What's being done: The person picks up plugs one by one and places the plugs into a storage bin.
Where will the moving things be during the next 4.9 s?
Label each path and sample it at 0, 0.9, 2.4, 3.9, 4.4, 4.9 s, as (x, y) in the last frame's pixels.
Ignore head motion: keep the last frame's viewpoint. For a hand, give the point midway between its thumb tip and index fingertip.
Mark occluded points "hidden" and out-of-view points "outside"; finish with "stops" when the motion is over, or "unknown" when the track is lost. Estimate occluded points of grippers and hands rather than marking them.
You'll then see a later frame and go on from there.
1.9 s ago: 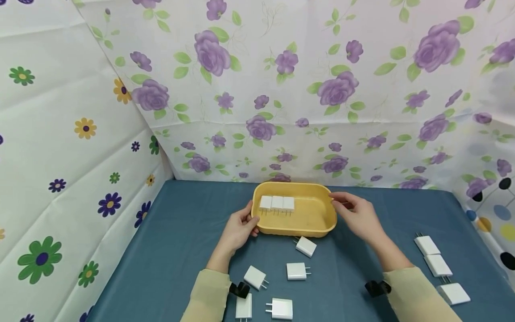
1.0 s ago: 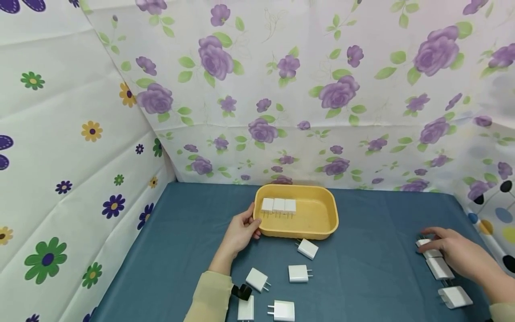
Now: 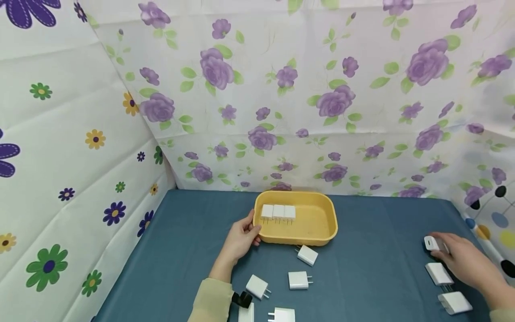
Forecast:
white plug: (435, 245) (319, 209) (302, 212) stops
right hand: (420, 241) (311, 205) (297, 211) (295, 214) stops

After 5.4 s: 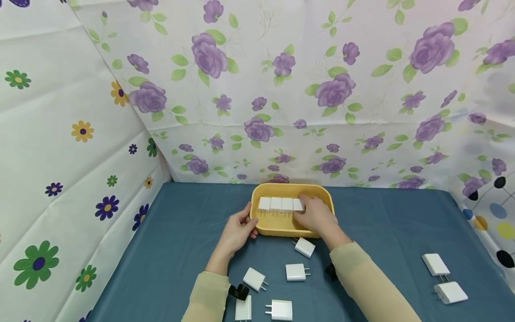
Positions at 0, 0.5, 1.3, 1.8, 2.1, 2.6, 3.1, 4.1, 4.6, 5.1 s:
white plug: (435, 264) (435, 264) (435, 264) (435, 264) (435, 264) (432, 263) (433, 262) (430, 261) (428, 257) (426, 253)
right hand: (292, 206) (295, 195) (316, 193) (392, 214) (420, 237) (422, 254) stops

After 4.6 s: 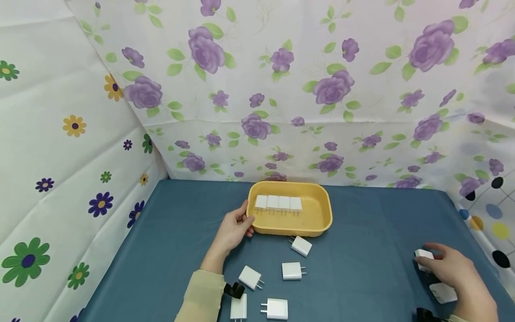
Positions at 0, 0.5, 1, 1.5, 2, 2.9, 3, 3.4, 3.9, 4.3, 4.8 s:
white plug: (424, 257) (422, 253) (401, 231) (333, 207) (306, 200) (304, 203) stops

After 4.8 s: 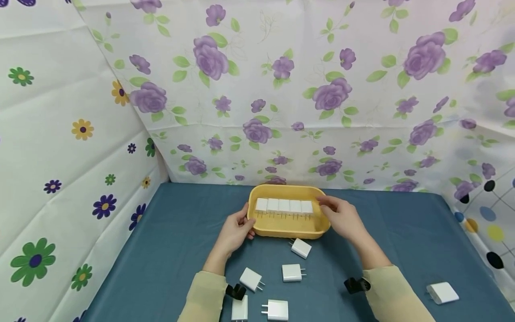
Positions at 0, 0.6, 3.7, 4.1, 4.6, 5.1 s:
white plug: (443, 292) (443, 292) (435, 277) (434, 277) (433, 275) (397, 256)
right hand: (315, 200) (373, 215) (425, 274) stops

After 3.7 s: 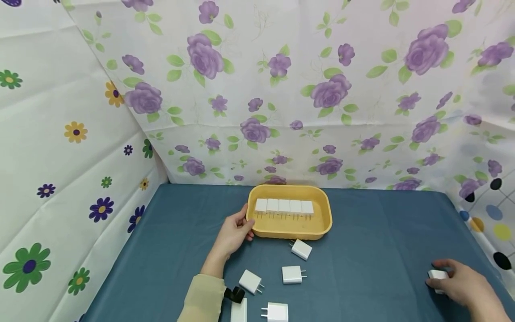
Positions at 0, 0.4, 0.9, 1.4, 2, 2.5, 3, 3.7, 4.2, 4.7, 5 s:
white plug: (439, 279) (438, 279) (438, 278) (395, 256) (337, 227) (278, 216) (263, 216) (261, 218) stops

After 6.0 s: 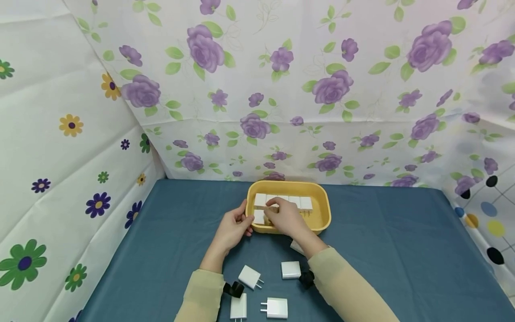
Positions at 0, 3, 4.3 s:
white plug: hidden (346, 313) (273, 216)
right hand: (262, 206) (332, 311) (266, 212)

